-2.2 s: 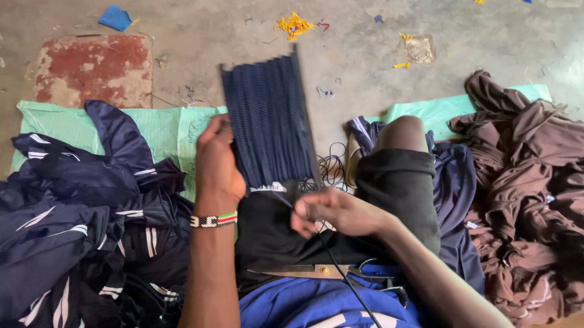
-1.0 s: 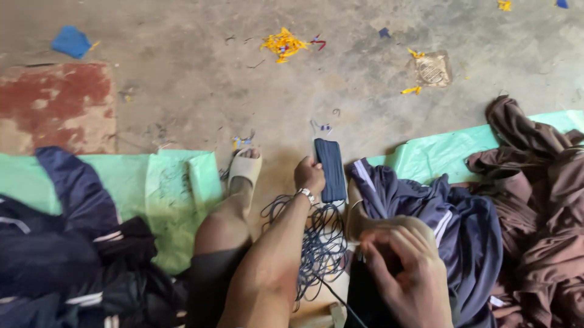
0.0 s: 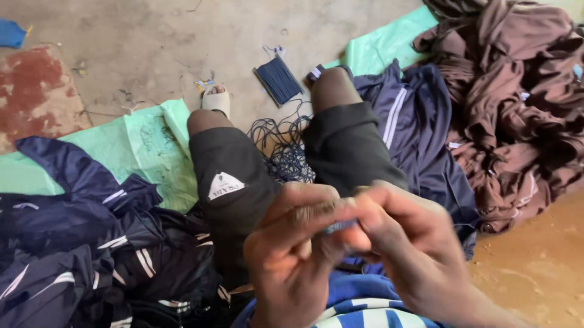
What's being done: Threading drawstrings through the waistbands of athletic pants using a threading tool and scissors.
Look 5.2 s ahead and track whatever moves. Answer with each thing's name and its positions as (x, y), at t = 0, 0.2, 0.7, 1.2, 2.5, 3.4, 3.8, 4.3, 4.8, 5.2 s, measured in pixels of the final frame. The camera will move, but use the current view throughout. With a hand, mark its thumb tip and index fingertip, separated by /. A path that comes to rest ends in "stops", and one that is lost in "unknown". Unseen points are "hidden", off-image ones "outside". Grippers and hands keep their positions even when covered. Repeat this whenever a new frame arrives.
loose navy drawstring cord: (339, 225) (307, 193) (316, 175) (317, 168) (268, 150) (276, 160) (271, 150) stops
metal wire threading tool: hidden hidden hidden hidden hidden (250, 201) (271, 234) (264, 214) (261, 207) (259, 201)
left hand: (358, 235)/(360, 211) (320, 202)/(329, 203) (282, 160)/(290, 163) (277, 161)/(287, 161) (274, 192)/(282, 189) (248, 196)/(253, 181) (273, 202)/(268, 198) (260, 206)/(256, 206) stops
right hand: (371, 222)/(353, 231) (351, 215)/(335, 211) (396, 258)/(384, 231) (400, 244)/(397, 238) (264, 180)/(259, 174) (278, 196)/(272, 191) (266, 190)/(261, 187) (270, 185)/(265, 180) (270, 182)/(267, 179) (276, 180)/(270, 176)

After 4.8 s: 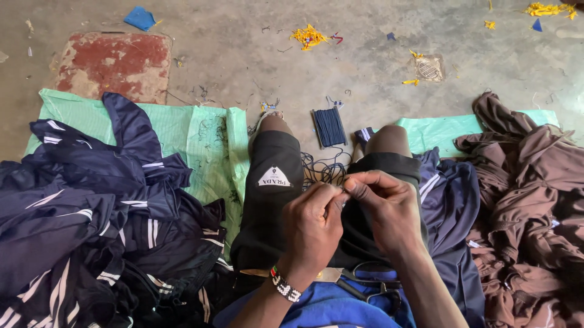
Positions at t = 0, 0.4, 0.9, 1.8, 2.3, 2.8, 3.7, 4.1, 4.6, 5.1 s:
loose navy drawstring cord: (327, 173) (326, 173) (328, 180) (252, 214) (244, 218) (277, 201) (329, 176) (330, 210) (353, 208) (363, 235)
metal wire threading tool: (340, 201) (339, 196) (338, 190) (350, 137) (335, 144) (379, 149) (364, 127) (505, 85) (455, 87) (408, 89)
navy pants with white stripes: hidden hidden hidden outside (186, 288) (188, 275) (68, 202) (310, 93) (330, 141) (338, 181)
left hand: (341, 197)/(341, 199) (342, 197)/(341, 196) (334, 205)/(343, 186) (82, 295)/(63, 293) (180, 274)/(179, 272) (205, 276)/(205, 278) (113, 77)/(91, 62) outside (259, 120)/(239, 137) (294, 143)/(312, 118)
right hand: (350, 186)/(347, 184) (354, 187)/(350, 183) (363, 188)/(356, 184) (376, 147)/(368, 151) (353, 137)/(351, 150) (393, 135)/(394, 155) (396, 131)/(389, 138) (514, 136)/(502, 129) (393, 128)/(433, 125) (390, 150)/(434, 139)

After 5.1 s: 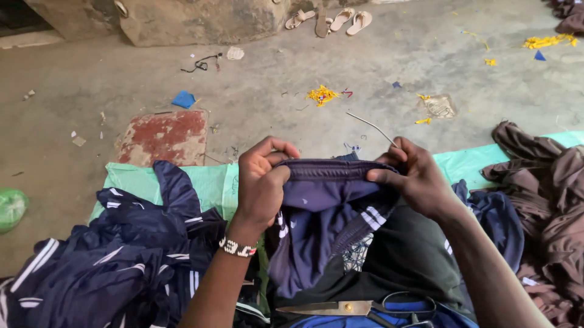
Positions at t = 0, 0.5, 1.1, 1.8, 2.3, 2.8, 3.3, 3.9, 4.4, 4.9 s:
loose navy drawstring cord: (357, 255) (357, 260) (351, 250) (352, 233) (352, 219) (353, 218) (436, 230) (365, 186) (363, 188) (354, 187)
metal wire threading tool: (374, 128) (377, 118) (384, 127) (381, 187) (389, 182) (420, 180) (390, 204) (387, 211) hidden hidden
navy pants with white stripes: (327, 208) (339, 221) (326, 217) (326, 227) (296, 204) (231, 92) (343, 223) (345, 223) (352, 228) (347, 225)
left hand: (285, 179)/(297, 158) (345, 215)/(344, 154) (286, 212)/(298, 180) (331, 214)/(356, 187) (269, 164)/(279, 155) (237, 38)/(253, 0) (349, 226)/(384, 193) (365, 233)/(395, 207) (357, 223)/(362, 205) (311, 218)/(329, 206)
right hand: (369, 178)/(404, 164) (364, 165)/(404, 163) (373, 166)/(405, 168) (409, 188)/(417, 209) (418, 183)/(440, 214) (454, 183)/(465, 218) (427, 204)/(471, 235) (402, 209)/(421, 218) (385, 211)/(377, 202) (376, 200)/(375, 201)

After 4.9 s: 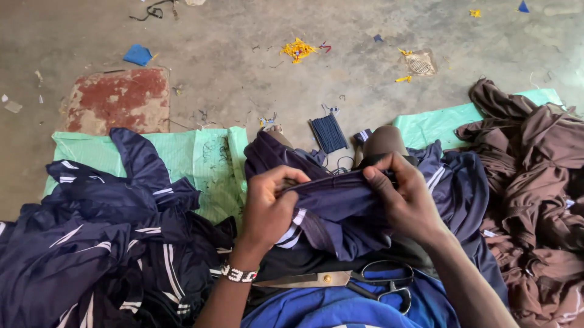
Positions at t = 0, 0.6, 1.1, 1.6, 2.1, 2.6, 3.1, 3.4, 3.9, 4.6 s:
loose navy drawstring cord: (342, 165) (330, 217) (331, 227) (336, 227) (336, 230) (335, 233) (335, 236) (341, 162) (331, 233) hidden
navy pants with white stripes: (333, 205) (347, 167) (358, 185) (355, 183) (345, 200) (346, 194) (348, 192) (349, 198) (348, 185) (351, 179)
left hand: (296, 200)/(315, 186) (294, 153)/(306, 143) (364, 163)/(361, 161) (333, 171)/(284, 187) (351, 175)/(353, 178) (331, 188)/(340, 180) (315, 191)/(337, 174) (351, 179)/(355, 186) (338, 180)/(312, 205) (356, 177)/(361, 160)
right hand: (365, 179)/(363, 180) (387, 136)/(399, 136) (376, 142)/(378, 156) (431, 173)/(431, 185) (354, 170)/(351, 148) (372, 166)/(374, 170) (373, 163)/(378, 167) (366, 164)/(365, 179) (457, 170)/(449, 169) (365, 172)/(355, 149)

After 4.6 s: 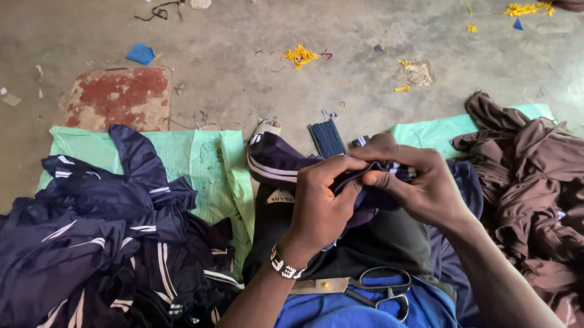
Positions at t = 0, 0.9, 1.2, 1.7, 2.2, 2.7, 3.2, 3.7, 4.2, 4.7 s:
loose navy drawstring cord: hidden hidden (334, 169) (336, 168) (341, 171) (345, 172) hidden hidden hidden (356, 168)
navy pants with white stripes: (356, 187) (382, 201) (380, 205) (381, 204) (383, 214) (381, 213) (390, 205) (441, 192) (388, 197) (377, 212)
left hand: (361, 186)/(366, 168) (357, 197)/(368, 184) (382, 191)/(385, 186) (343, 204)/(366, 187) (384, 202)/(374, 212) (379, 185)/(358, 208) (388, 184)/(366, 217) (395, 176)/(402, 202) (374, 184)/(371, 177) (370, 199)/(367, 192)
right hand: (369, 180)/(359, 158) (422, 169)/(425, 170) (377, 205)/(382, 187) (415, 185)/(429, 187) (399, 195)/(407, 196) (423, 190)/(408, 202) (427, 183)/(428, 175) (436, 232)/(451, 153) (390, 192)/(391, 172) (390, 191)/(385, 187)

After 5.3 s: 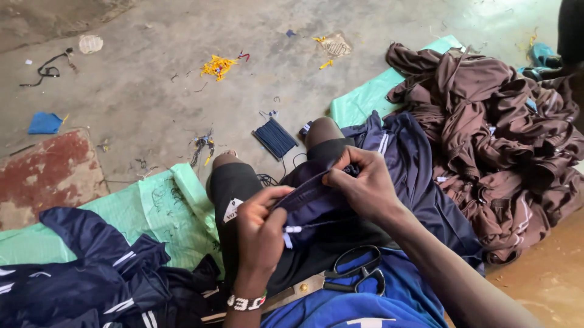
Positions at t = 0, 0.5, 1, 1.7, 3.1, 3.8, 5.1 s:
loose navy drawstring cord: (278, 173) (265, 186) (251, 189) hidden (280, 165) (267, 183) hidden
navy pants with white stripes: (312, 200) (313, 209) (312, 197) (316, 174) (318, 187) (317, 199) (323, 196)
left hand: (283, 212)/(297, 195) (301, 204)/(303, 199) (271, 204)/(289, 198) (283, 177)/(286, 201) (283, 204)/(297, 182) (299, 188)/(289, 221) (302, 170)/(300, 161)
right hand: (328, 177)/(334, 177) (335, 154)/(297, 186) (346, 173)/(346, 167) (321, 196)/(304, 125) (324, 155)/(332, 154) (343, 168)/(350, 181) (307, 169)/(295, 144)

